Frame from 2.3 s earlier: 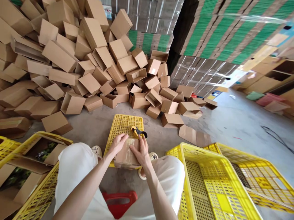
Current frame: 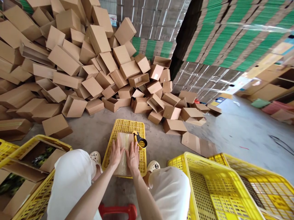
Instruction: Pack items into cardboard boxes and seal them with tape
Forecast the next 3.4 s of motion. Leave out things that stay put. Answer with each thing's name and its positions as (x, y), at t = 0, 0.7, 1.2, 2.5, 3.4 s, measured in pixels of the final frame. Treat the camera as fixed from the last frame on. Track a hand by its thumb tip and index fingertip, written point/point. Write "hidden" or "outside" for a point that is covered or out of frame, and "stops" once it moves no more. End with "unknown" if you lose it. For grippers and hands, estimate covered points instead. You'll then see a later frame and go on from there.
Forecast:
small taped cardboard box: (124, 154) (124, 154) (124, 155) (121, 160) (123, 160)
left hand: (123, 148)/(118, 140) (117, 170)/(125, 160) (122, 145)/(126, 139) (119, 185)/(123, 163) (120, 156)/(126, 149)
right hand: (127, 151)/(132, 143) (125, 171)/(121, 159) (127, 144)/(125, 138) (124, 150)/(122, 142) (126, 156)/(124, 147)

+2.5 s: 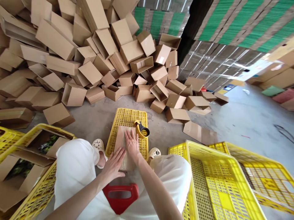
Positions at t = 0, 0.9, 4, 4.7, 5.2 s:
left hand: (123, 170)/(127, 151) (124, 145)/(129, 138) (128, 166)/(122, 153) (113, 158)/(103, 155) (119, 142)/(119, 134)
right hand: (128, 139)/(126, 132) (130, 145)/(128, 137) (127, 133)/(132, 125) (139, 138)/(138, 139) (140, 148)/(144, 142)

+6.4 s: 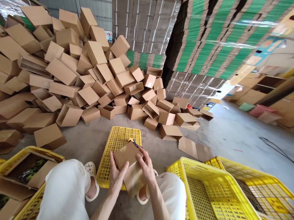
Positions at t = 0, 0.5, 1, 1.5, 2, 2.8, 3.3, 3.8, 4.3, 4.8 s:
small taped cardboard box: (130, 168) (130, 162) (124, 158) (124, 160) (124, 160) (123, 163) (125, 166) (129, 188) (124, 185) (119, 172)
left hand: (125, 160)/(111, 152) (128, 167)/(115, 150) (124, 153)/(120, 138) (124, 146)/(121, 143) (122, 142)/(121, 146) (122, 142)/(118, 149) (121, 147)/(120, 147) (128, 179)/(121, 162) (122, 192)/(115, 174) (114, 200)/(118, 184)
right hand: (138, 154)/(138, 147) (134, 171)/(142, 153) (126, 155)/(133, 140) (126, 150)/(130, 143) (129, 144)/(128, 146) (124, 148)/(123, 147) (131, 149)/(132, 144) (136, 167)/(134, 167) (135, 185)/(134, 174) (125, 197)/(121, 181)

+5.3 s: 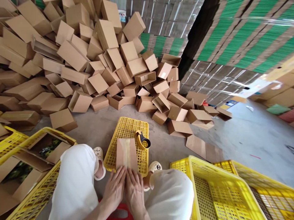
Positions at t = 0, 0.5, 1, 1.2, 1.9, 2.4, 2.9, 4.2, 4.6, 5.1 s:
small taped cardboard box: (126, 160) (126, 155) (127, 156) (127, 155) (127, 155) (127, 155) (127, 154) (127, 153) (127, 157) (126, 159)
left hand: (120, 180)/(127, 170) (123, 155)/(128, 147) (123, 142)/(127, 134) (124, 140)/(126, 133) (126, 163)/(128, 153) (120, 177)/(129, 172) (122, 167)/(129, 160) (129, 162)/(130, 151) (122, 178)/(131, 173) (119, 177)/(117, 161)
right hand: (129, 182)/(125, 169) (129, 155)/(127, 147) (129, 141)/(127, 135) (129, 137)/(128, 133) (129, 153)/(127, 145) (130, 175)/(126, 167) (130, 169)/(127, 158) (128, 148)/(127, 142) (128, 167)/(126, 160) (132, 179)/(136, 163)

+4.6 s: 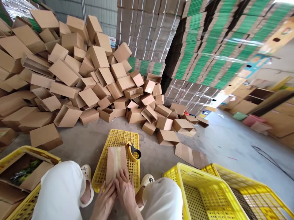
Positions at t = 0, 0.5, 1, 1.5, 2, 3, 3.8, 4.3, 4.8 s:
small taped cardboard box: (117, 169) (116, 171) (122, 171) (124, 165) (123, 167) (115, 166) (117, 173) stops
left hand: (112, 194)/(121, 187) (109, 193)/(107, 173) (114, 172)/(115, 163) (116, 156)/(122, 148) (125, 164)/(128, 156) (115, 151)/(115, 146) (103, 163)/(99, 153) (112, 177)/(118, 166) (106, 172)/(98, 161)
right hand: (118, 180)/(115, 172) (122, 192)/(126, 174) (121, 159)/(121, 148) (128, 164)/(131, 154) (131, 156)/(129, 154) (131, 168)/(126, 161) (133, 173)/(138, 167) (119, 180)/(117, 168) (134, 166)/(132, 169)

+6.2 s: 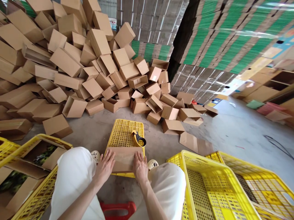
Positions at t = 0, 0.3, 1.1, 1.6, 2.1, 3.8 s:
left hand: (114, 160)/(116, 153) (115, 160)/(119, 153) (118, 166)/(122, 157) (122, 157)/(114, 145) (122, 151)/(117, 148) (111, 157)/(106, 150)
right hand: (135, 161)/(134, 153) (134, 160)/(131, 152) (131, 165)/(128, 157) (130, 157)/(136, 146) (134, 151)/(134, 147) (143, 159)/(140, 157)

